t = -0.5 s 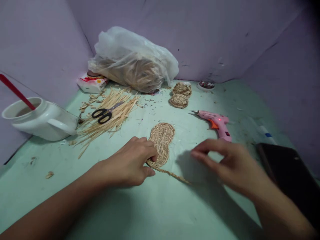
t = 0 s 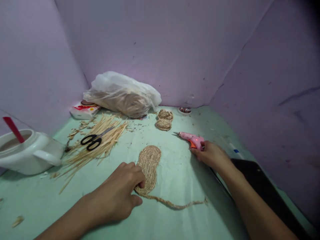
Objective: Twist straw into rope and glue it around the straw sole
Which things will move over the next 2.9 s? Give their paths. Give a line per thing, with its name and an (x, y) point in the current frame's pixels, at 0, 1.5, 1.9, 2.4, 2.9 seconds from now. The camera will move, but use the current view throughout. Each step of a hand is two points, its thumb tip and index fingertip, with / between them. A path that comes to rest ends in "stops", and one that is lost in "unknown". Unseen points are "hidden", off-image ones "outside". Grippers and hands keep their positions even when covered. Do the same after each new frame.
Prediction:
left hand: (137, 200)/(140, 193) (138, 193)/(142, 194) stops

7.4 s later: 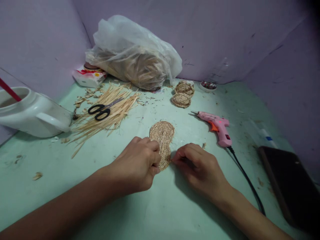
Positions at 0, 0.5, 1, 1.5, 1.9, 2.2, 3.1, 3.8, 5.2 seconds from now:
woven straw sole: (162, 143) (161, 143) (160, 141) (160, 141) (161, 143) (157, 144) (177, 159) (171, 183) (169, 165)
twisted straw rope: (171, 160) (172, 154) (167, 160) (169, 160) (169, 161) (182, 156) (150, 162) (163, 160) (142, 151)
left hand: (157, 167)/(150, 173) (154, 168)/(152, 173) (156, 161)/(155, 153) (155, 161)/(151, 160) (153, 160)/(152, 158) (149, 144)/(138, 140) (166, 138)/(161, 142) (168, 172)/(164, 172) (156, 140)/(154, 127)
right hand: (181, 161)/(176, 164) (175, 158)/(170, 152) (166, 161)/(167, 161) (167, 160)/(167, 160) (168, 159)/(171, 158) (204, 136)/(200, 137) (177, 158)/(175, 144) (181, 156)/(179, 152) (186, 177)/(167, 167)

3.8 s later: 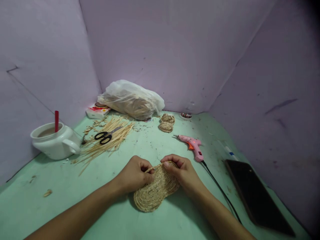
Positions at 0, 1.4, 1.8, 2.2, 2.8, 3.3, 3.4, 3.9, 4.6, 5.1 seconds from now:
woven straw sole: (157, 187) (155, 173) (166, 155) (169, 159) (168, 160) (170, 159) (169, 160) (170, 158) (174, 155) (176, 152)
twisted straw rope: (150, 169) (137, 163) (152, 150) (155, 147) (153, 151) (147, 144) (147, 144) (152, 146) (158, 143) (162, 142)
left hand: (154, 179)/(152, 179) (146, 155)/(145, 147) (156, 167)/(154, 169) (156, 171)/(155, 178) (155, 161)/(152, 168) (155, 160)/(151, 163) (155, 160)/(151, 163) (151, 158)/(150, 160) (100, 128)/(102, 125) (106, 136)/(107, 136)
right hand: (162, 164)/(162, 163) (163, 175)/(152, 172) (165, 162)/(162, 154) (161, 165)/(159, 160) (162, 167)/(158, 161) (163, 166)/(159, 162) (163, 165)/(159, 161) (165, 163)/(163, 158) (171, 157)/(169, 154) (172, 156)/(171, 152)

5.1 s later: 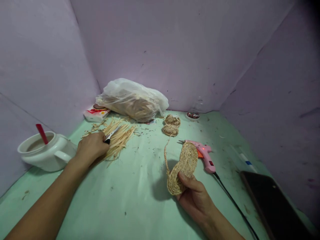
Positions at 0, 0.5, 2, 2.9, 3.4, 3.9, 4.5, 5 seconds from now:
woven straw sole: (183, 169) (187, 167) (188, 166) (169, 179) (168, 179) (163, 189) (167, 208) (172, 212)
black-handled scissors: (107, 137) (99, 126) (154, 194) (127, 158) stops
twisted straw rope: (166, 155) (168, 149) (168, 148) (149, 178) hidden hidden (150, 181) (159, 175)
left hand: (104, 144)/(105, 144) (106, 131)/(99, 123) (152, 207)/(148, 208) (144, 174)/(149, 167) unknown
right hand: (179, 174)/(177, 167) (181, 173)/(179, 165) (180, 174)/(180, 166) (170, 179)/(164, 174) (173, 178)/(157, 171) (174, 212)/(171, 189) (173, 175)/(168, 175) (169, 176)/(169, 181)

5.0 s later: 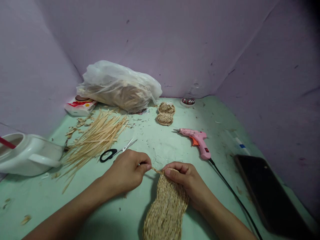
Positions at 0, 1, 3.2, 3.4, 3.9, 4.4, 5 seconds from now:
woven straw sole: (166, 207) (167, 201) (170, 198) (171, 200) stops
black-handled scissors: (118, 153) (120, 154) hidden hidden (148, 176) (150, 174) (152, 174)
twisted straw rope: (153, 169) (146, 152) (147, 151) (145, 154) (144, 157) (138, 168) (142, 155)
left hand: (149, 165)/(150, 173) (120, 146)/(120, 147) unknown
right hand: (163, 170)/(163, 174) (170, 162)/(169, 165) (173, 161)/(171, 162) (170, 166)/(169, 168) (170, 167)/(168, 168) (175, 163)/(172, 164) (171, 168)/(169, 168)

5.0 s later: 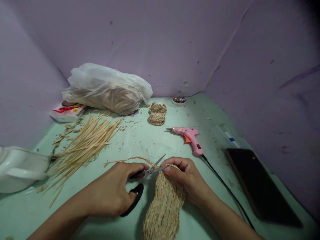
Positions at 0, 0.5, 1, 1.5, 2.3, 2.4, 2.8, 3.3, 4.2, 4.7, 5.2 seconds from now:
woven straw sole: (165, 203) (165, 203) (155, 203) (157, 206) (151, 198) (150, 199) (144, 204) (144, 205) (145, 199) (148, 185) (155, 172)
black-handled scissors: (143, 177) (143, 176) (146, 180) (149, 183) (128, 153) (117, 146) (111, 152) stops
twisted straw rope: (133, 158) (137, 153) (135, 155) (136, 162) (142, 148) stops
left hand: (135, 192)/(147, 185) (136, 191)/(147, 184) (140, 192)/(150, 184) (139, 196)/(150, 190) (130, 165)/(133, 164) (113, 155)/(115, 156) (143, 165)/(148, 168) (159, 172)/(155, 172) (153, 173)/(156, 171) (139, 180)/(151, 181) (145, 175)/(158, 177)
right hand: (162, 168)/(161, 169) (161, 172)/(160, 169) (159, 175)/(159, 172) (159, 177)/(159, 176) (158, 171)/(156, 164) (157, 173)/(155, 160) (155, 179)/(159, 168) (154, 181)/(156, 171) (155, 172)/(156, 168) (155, 184)/(155, 183) (160, 175)/(163, 151)

